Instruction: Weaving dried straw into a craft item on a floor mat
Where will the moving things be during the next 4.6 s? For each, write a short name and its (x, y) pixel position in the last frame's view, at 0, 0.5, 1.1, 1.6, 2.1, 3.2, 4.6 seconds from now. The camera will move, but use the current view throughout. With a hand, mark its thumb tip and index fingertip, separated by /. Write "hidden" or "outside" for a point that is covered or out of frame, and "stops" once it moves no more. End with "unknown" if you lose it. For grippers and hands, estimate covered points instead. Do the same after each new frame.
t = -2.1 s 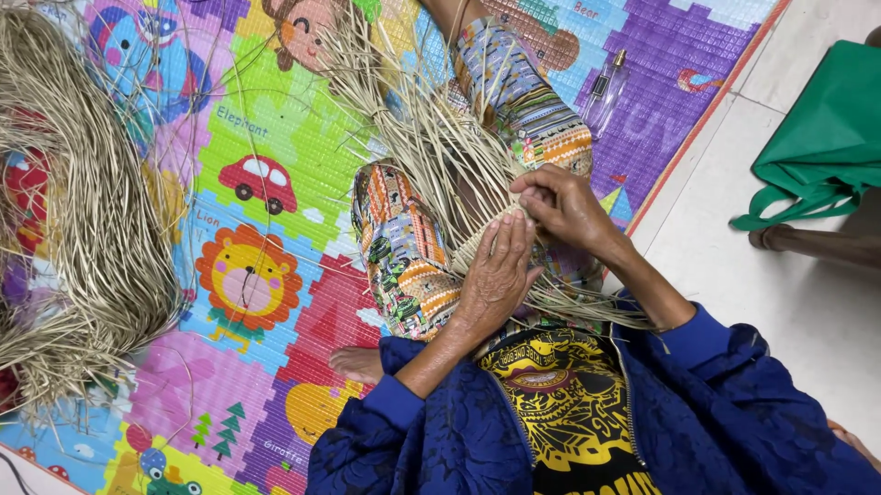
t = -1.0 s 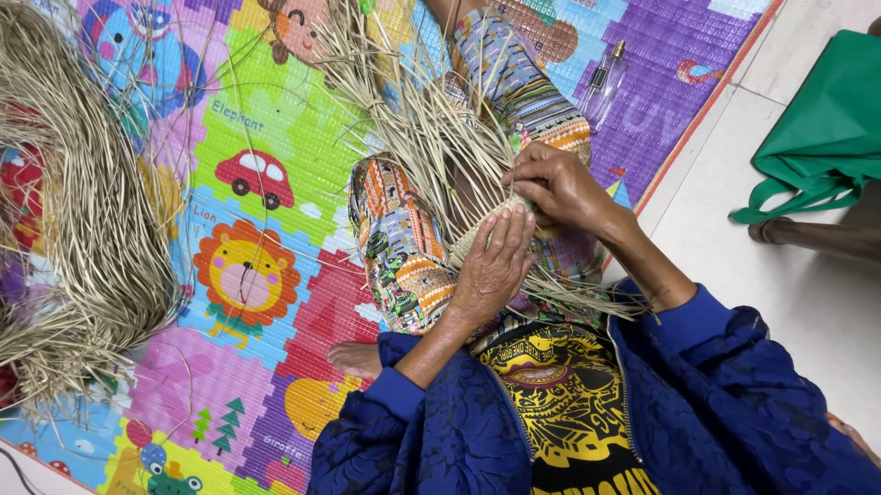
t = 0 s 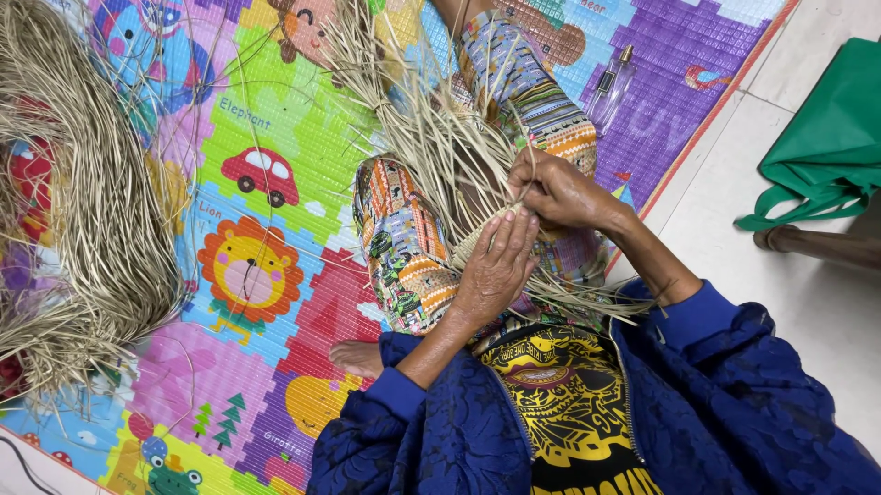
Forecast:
partly woven straw basket with loose strands: (489, 221) (489, 222) (488, 222) (489, 220) (493, 211) (504, 211) (496, 226)
left hand: (538, 252)/(537, 216) (537, 252)/(536, 215) (537, 252)/(537, 216) (539, 251)/(534, 215) (541, 256)/(526, 216) (506, 201)/(511, 189) (447, 254)/(439, 265)
right hand: (522, 195)/(513, 196) (523, 183)/(512, 171) (507, 200)/(503, 184) (527, 202)/(526, 191) (524, 197)/(525, 188) (525, 179)/(518, 176) (514, 191)/(510, 193)

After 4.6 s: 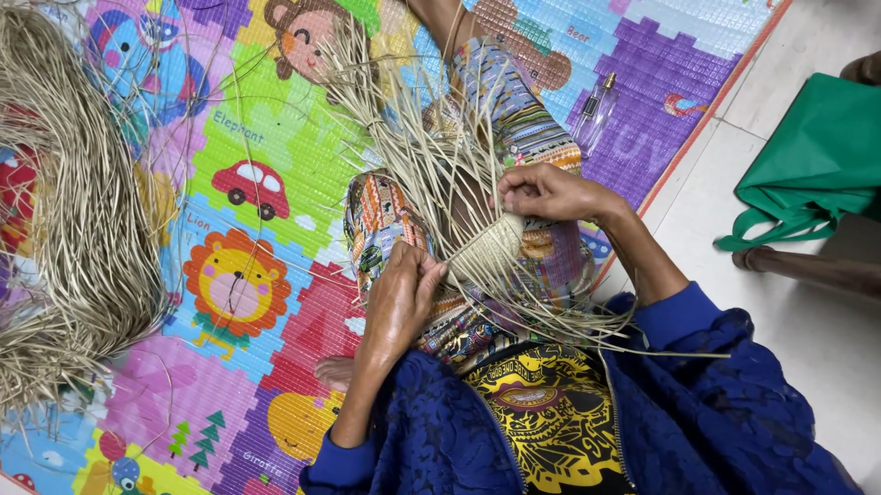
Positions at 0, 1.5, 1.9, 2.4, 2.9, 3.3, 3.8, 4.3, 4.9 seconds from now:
partly woven straw basket with loose strands: (489, 241) (478, 245) (483, 243) (484, 243) (486, 244) (479, 243) (476, 231) (481, 237) (474, 220)
left hand: (439, 267)/(431, 277) (443, 261)/(446, 258) (437, 256)/(443, 249) (437, 256)/(442, 250) (439, 260)/(443, 254) (440, 262)/(444, 254) (438, 262)/(443, 247) (442, 262)/(450, 254) (392, 218)/(384, 219)
right hand: (507, 207)/(503, 209) (490, 146)/(505, 146) (511, 196)/(515, 170) (494, 216)/(498, 185) (493, 216)/(495, 184) (485, 221)/(489, 207) (442, 239)/(447, 228) (478, 293)/(470, 288) (449, 247)/(457, 245)

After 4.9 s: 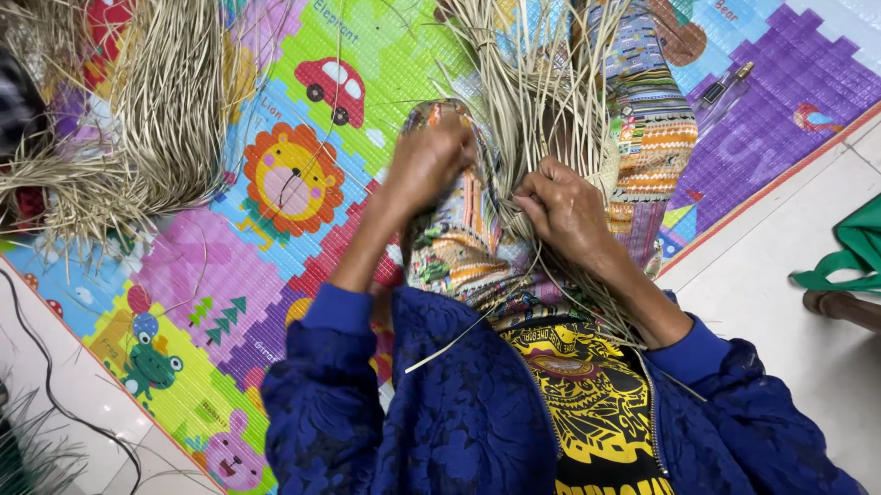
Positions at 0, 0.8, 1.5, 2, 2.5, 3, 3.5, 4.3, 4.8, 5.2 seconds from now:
left hand: (473, 153)/(464, 152) (415, 156)/(423, 151) (427, 170)/(433, 160) (519, 201)/(518, 192) (521, 204)/(517, 199) (528, 206)/(522, 202) (527, 205)/(522, 197) (526, 198)/(528, 187) (525, 195)/(524, 183) (527, 198)/(527, 157)
right hand: (522, 201)/(530, 201) (513, 194)/(520, 196) (517, 197)/(520, 198) (549, 207)/(543, 184) (541, 212)/(538, 190) (536, 214)/(535, 211) (542, 213)/(546, 192) (534, 190)/(543, 176) (535, 196)/(539, 198) (563, 199)/(571, 149)

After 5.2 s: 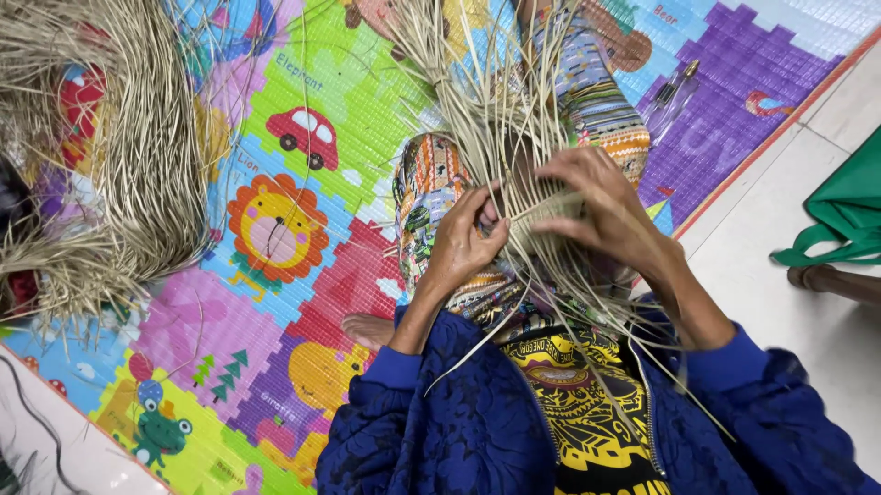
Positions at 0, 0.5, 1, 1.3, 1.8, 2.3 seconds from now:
left hand: (503, 223)/(496, 184) (507, 221)/(507, 196) (509, 224)/(507, 212) stops
right hand: (536, 221)/(536, 173) (541, 204)/(538, 189) (511, 212)/(512, 190) (524, 224)/(515, 200) (510, 215)/(514, 211) (515, 233)/(519, 228)

